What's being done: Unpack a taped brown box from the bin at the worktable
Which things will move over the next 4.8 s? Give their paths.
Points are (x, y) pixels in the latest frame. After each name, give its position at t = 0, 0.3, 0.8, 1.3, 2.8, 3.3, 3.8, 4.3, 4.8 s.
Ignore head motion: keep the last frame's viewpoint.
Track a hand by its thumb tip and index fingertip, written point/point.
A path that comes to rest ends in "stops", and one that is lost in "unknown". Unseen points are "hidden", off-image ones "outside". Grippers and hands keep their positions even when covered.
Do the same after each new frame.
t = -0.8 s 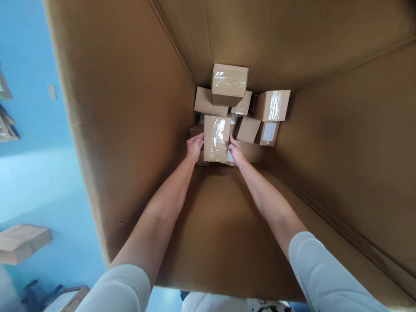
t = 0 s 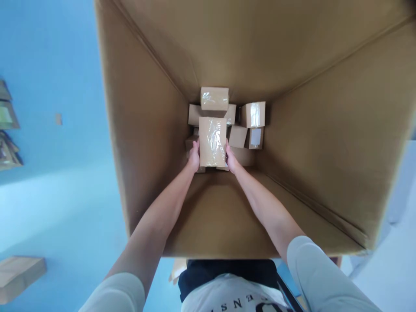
small taped brown cardboard box: (213, 142) (249, 159) outside outside outside outside outside outside outside
left hand: (194, 141)/(203, 138) (210, 161)/(227, 141) unknown

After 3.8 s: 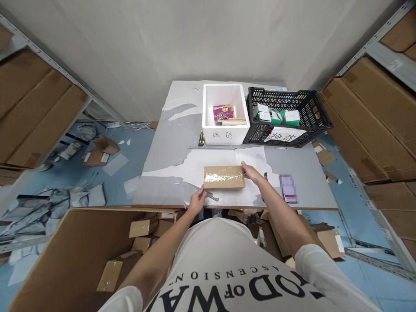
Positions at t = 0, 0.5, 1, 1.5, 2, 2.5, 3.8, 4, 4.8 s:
left hand: (207, 193)/(206, 186) (209, 190)/(208, 184) (205, 180)/(207, 176) (209, 180)/(209, 176) (206, 182)/(205, 178) (207, 191)/(208, 186) (208, 177)/(207, 175) (208, 176)/(206, 174) (206, 183)/(207, 180)
right hand: (242, 162)/(237, 167) (239, 191)/(240, 181) (245, 180)/(244, 182) (242, 177)/(241, 181) (247, 182)/(246, 177) (240, 194)/(240, 185) (241, 172)/(242, 177) (245, 173)/(242, 176) (242, 185)/(240, 182)

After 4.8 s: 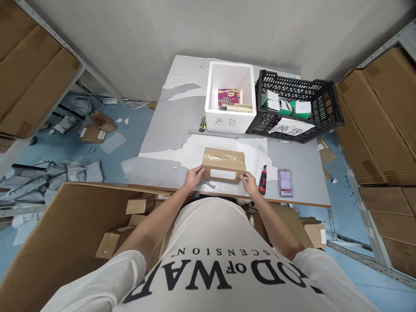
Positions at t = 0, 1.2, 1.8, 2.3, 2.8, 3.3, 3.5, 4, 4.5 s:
left hand: (204, 170)/(205, 166) (205, 167)/(204, 164) (205, 178)/(206, 175) (205, 159)/(203, 163) (210, 163)/(204, 158) (209, 163)/(203, 160) (209, 164)/(207, 164) (218, 179)/(217, 169) (218, 181)/(217, 167)
right hand: (240, 175)/(238, 172) (244, 168)/(240, 169) (238, 183)/(238, 176) (242, 165)/(240, 167) (240, 160)/(240, 165) (244, 161)/(242, 163) (255, 172)/(257, 170) (257, 181)/(265, 179) (261, 184)/(265, 183)

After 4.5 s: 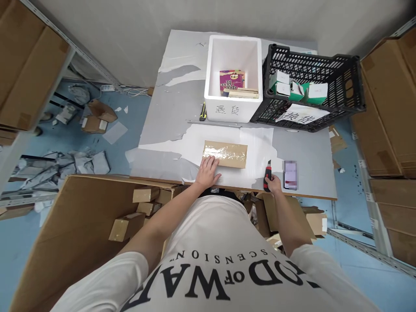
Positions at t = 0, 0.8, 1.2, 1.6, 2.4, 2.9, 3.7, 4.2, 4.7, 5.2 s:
red and black utility knife: (268, 176) (247, 144) (211, 150) (205, 151) (226, 151) (258, 155) (267, 165) (265, 164) (264, 168) (264, 176)
left hand: (220, 174)/(218, 160) (219, 175)/(218, 160) (220, 176)/(219, 159) (220, 177)/(219, 159) (219, 177)/(219, 158) (220, 177)/(218, 159) (227, 169)/(224, 143) stops
right hand: (265, 177)/(269, 175) (257, 147)/(254, 140) (228, 158)/(222, 146) (228, 155)/(216, 148) (243, 155)/(231, 151) (275, 161)/(256, 155) (256, 171)/(259, 161) (256, 172)/(257, 162) (257, 177)/(256, 166) (257, 185)/(256, 174)

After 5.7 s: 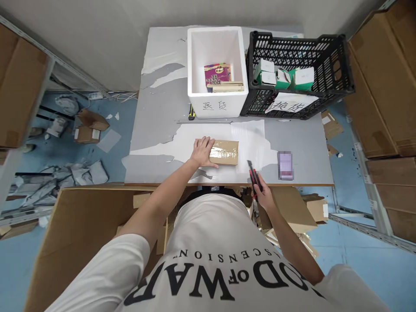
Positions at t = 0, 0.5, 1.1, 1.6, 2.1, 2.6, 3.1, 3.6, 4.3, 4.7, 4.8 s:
small taped brown cardboard box: (220, 153) (216, 153) (217, 151) (210, 151) (210, 152) (210, 151) (211, 152) (213, 149) (212, 155) stops
red and black utility knife: (254, 179) (239, 165) (239, 158) (221, 131) (217, 131) (232, 162) (227, 172) (240, 151) (237, 142) (242, 165) (242, 166)
left hand: (219, 165)/(215, 140) (190, 142)/(191, 136) (196, 146)/(197, 142) (199, 171)/(197, 167) (203, 175)/(203, 173) (195, 149)/(193, 143) (200, 136)/(201, 131) (191, 146)/(190, 142) (194, 164)/(188, 156) (212, 166)/(208, 142) (214, 169)/(209, 143)
right hand: (254, 184)/(259, 173) (240, 167)/(241, 165) (240, 159)/(242, 158) (224, 131)/(226, 131) (217, 132)/(220, 131) (234, 164)/(235, 162) (228, 172)/(230, 171) (241, 152)/(242, 151) (239, 145)/(240, 143) (243, 166)/(245, 158) (243, 167)/(245, 157)

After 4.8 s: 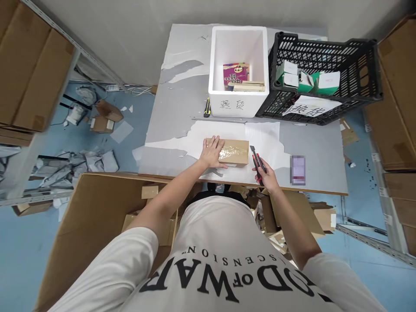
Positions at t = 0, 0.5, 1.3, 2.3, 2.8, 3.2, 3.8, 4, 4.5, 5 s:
red and black utility knife: (258, 166) (258, 165) (258, 179) (266, 162) (259, 158) (256, 160) (251, 163) stops
left hand: (227, 167)/(225, 141) (229, 166)/(223, 143) (228, 168)/(224, 144) (227, 160)/(225, 147) (223, 174)/(223, 160) (223, 178)/(223, 161) (221, 182)/(223, 161) (220, 181)/(222, 161) (208, 167)/(211, 143) (205, 163)/(211, 147)
right hand: (258, 167)/(260, 157) (259, 168)/(259, 158) (261, 183)/(258, 173) (265, 171)/(269, 159) (254, 168)/(258, 158) (241, 156)/(244, 143) (237, 136)/(240, 138) (237, 134)/(241, 133) (230, 166)/(230, 153) (231, 179)/(226, 167)

